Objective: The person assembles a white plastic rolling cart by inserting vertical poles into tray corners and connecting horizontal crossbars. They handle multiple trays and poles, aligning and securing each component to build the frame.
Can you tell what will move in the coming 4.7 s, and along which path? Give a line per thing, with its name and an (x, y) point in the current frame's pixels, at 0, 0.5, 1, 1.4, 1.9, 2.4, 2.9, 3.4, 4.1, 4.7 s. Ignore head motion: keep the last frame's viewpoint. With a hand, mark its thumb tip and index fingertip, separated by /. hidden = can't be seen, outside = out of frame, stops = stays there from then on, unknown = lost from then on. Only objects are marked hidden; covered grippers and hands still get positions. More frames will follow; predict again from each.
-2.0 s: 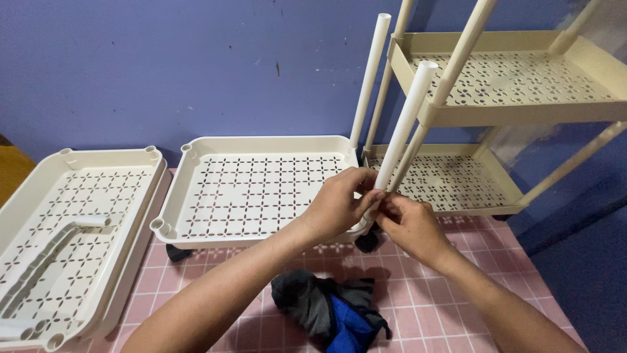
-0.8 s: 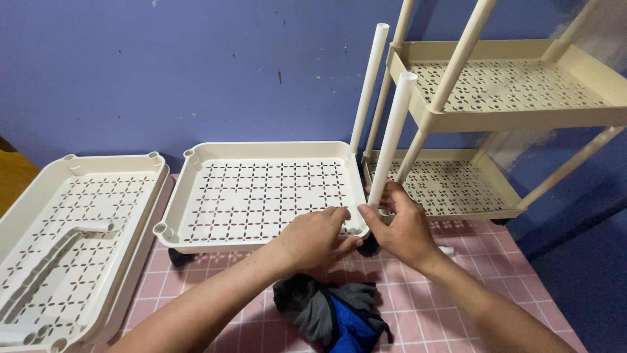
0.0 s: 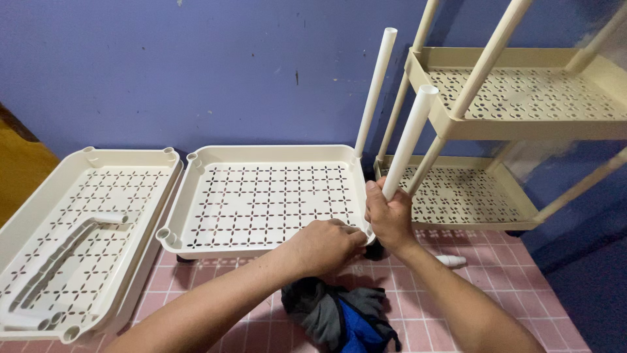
white plastic pole: (404, 157) (406, 158) (341, 205) stops
white plastic pole: hidden hidden hidden hidden hidden (121, 224) (93, 200) (120, 73) (172, 78) (175, 74)
left hand: (361, 257)/(354, 248) (365, 253)/(353, 245) (344, 220)/(328, 223) (204, 198)/(201, 204) (79, 235)/(84, 239) (123, 266)/(112, 263) (98, 249)/(100, 237) (151, 145)/(141, 138) (182, 131)/(174, 124) (184, 129)/(175, 119)
right hand: (368, 185)/(373, 201) (369, 188)/(378, 202) (373, 228)/(400, 202) (272, 245)/(272, 218) (140, 246)/(122, 213) (146, 234)/(136, 205) (169, 208)/(167, 184) (167, 166)/(166, 150) (193, 146)/(192, 138) (193, 147)/(193, 139)

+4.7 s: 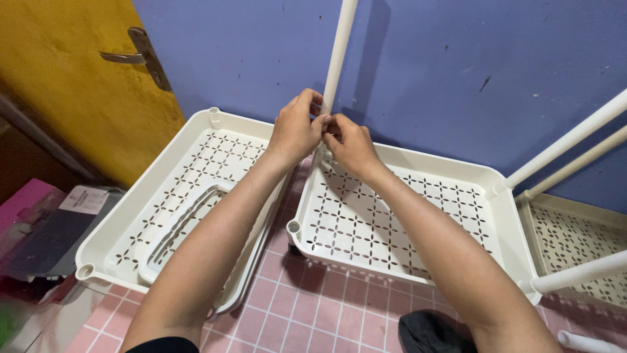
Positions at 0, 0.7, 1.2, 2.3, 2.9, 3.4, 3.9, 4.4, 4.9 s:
white plastic pole: (339, 54) (336, 55) (332, 59) (326, 74) stops
white plastic pole: hidden hidden hidden hidden hidden hidden (242, 219) (225, 214) (278, 116)
left hand: (327, 115)/(319, 102) (324, 119)/(316, 108) (325, 121)/(317, 115) (294, 135)/(289, 118) (186, 278)/(182, 257) (196, 284)/(191, 270) (223, 284)/(213, 269) (204, 279)/(201, 264) (269, 214)/(266, 198)
right hand: (326, 134)/(326, 125) (325, 136)/(322, 123) (324, 137)/(323, 125) (319, 144)/(326, 121) (259, 268)/(251, 231) (238, 259)/(225, 238) (254, 247)/(236, 239) (252, 234)/(240, 220) (271, 205)/(274, 178)

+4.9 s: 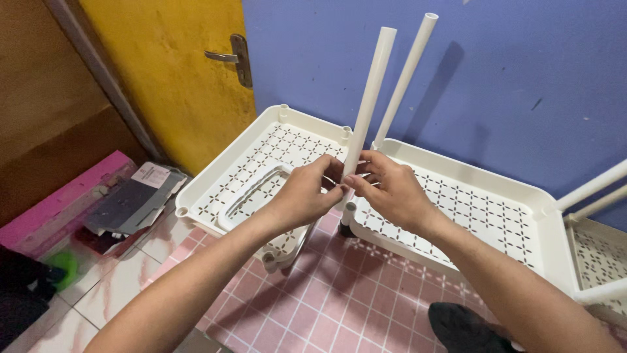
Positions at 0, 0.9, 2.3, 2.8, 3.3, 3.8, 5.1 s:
white plastic pole: (367, 108) (380, 124) (372, 137) (388, 134) (385, 138) (382, 142) (381, 146)
left hand: (348, 186)/(344, 174) (356, 198)/(353, 182) (356, 198)/(360, 178) (432, 104)/(417, 119) (422, 108)/(406, 138) (421, 117)/(398, 144) (248, 196)/(230, 193)
right hand: (350, 179)/(352, 159) (358, 188)/(359, 166) (361, 214)/(357, 180) (352, 213)/(349, 194) (352, 213)/(353, 205) (351, 211)/(351, 201) (304, 237)/(310, 240)

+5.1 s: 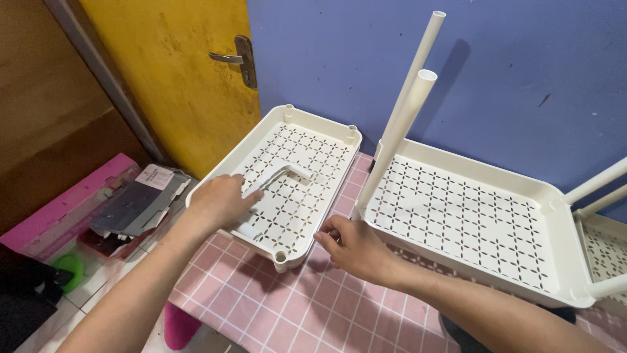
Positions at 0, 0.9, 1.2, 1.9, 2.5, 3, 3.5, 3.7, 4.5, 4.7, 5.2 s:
pair of white U-shaped handles: (260, 182) (260, 161) (300, 228) (404, 265) (454, 277) (454, 277) (454, 277) hidden hidden hidden hidden
beige three-tier cart: (605, 250) (605, 250) (605, 250) (605, 250) (605, 250) (605, 250) (605, 250) (605, 250) outside outside hidden
left hand: (259, 194)/(240, 191) (242, 186)/(238, 181) (273, 243)/(273, 239) (371, 259)/(373, 256) (440, 285)/(438, 256) outside outside outside outside outside outside
right hand: (317, 234)/(322, 237) (334, 226)/(336, 215) (369, 270)/(390, 267) (449, 330)/(447, 306) (552, 336)/(546, 304) outside outside outside outside outside outside

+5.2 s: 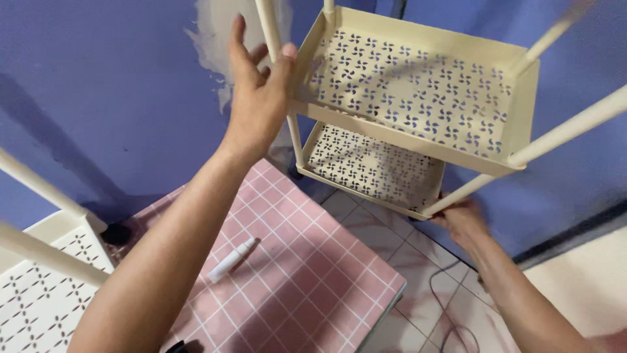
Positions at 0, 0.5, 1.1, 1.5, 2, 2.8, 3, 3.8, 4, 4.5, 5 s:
beige three-tier cart: (411, 93) (388, 151) (362, 167) (375, 191) (359, 203) (352, 203) (350, 201) (346, 194) stops
left hand: (288, 58)/(245, 24) (289, 35)/(274, 10) (267, 82)/(278, 99) (316, 139)/(315, 143) (308, 169)/(302, 169) (309, 172)/(309, 168) (309, 160)/(308, 154) (211, 239)/(194, 196) (111, 315)/(95, 269) outside outside
right hand: (436, 198)/(431, 197) (416, 242)/(412, 239) (446, 193)/(414, 189) (405, 232)/(403, 230) (419, 208)/(411, 210) (394, 220)/(391, 218) (391, 215)/(387, 220) (299, 210)/(309, 163) (222, 253)/(227, 193) (82, 346)/(94, 284) (121, 305)/(131, 257)

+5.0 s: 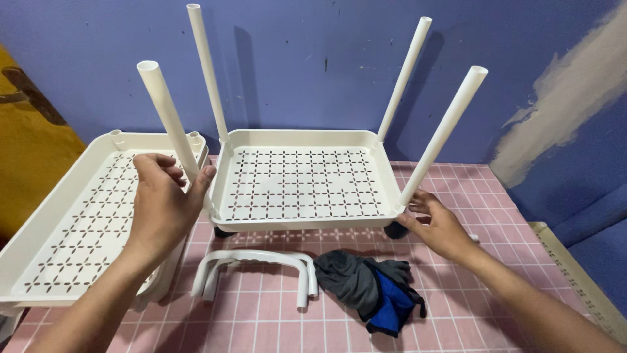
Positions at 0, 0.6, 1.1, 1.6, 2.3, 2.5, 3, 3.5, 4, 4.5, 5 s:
white plastic pole: (440, 137) (442, 119) (451, 140) (391, 151) stops
white plastic pole: (209, 74) (207, 75) (219, 78) (162, 34) (162, 34) (162, 34) (162, 34) (162, 34) (162, 34) (162, 34) (209, 52)
white plastic pole: (176, 135) (169, 133) (186, 140) (192, 129) (200, 131) (201, 132) (206, 133) (204, 139) (216, 139) (215, 146) (215, 146)
left hand: (211, 172)/(171, 163) (205, 168)/(194, 162) (215, 172)/(203, 164) (216, 165)/(203, 155) (200, 74)/(197, 79) (197, 77)/(197, 94) (195, 75)/(199, 104) (190, 80)/(192, 110) (208, 90)/(203, 114) (123, 71)/(177, 84) (239, 51)/(222, 55)
right hand: (399, 216)/(409, 192) (405, 207)/(406, 191) (407, 219)/(411, 200) (417, 200)/(455, 181) (215, 199)/(203, 187) (214, 203)/(209, 197) (214, 207)/(213, 199) (215, 207)/(211, 196) (212, 207)/(210, 196) (230, 185)/(219, 166) (228, 132)/(232, 121)

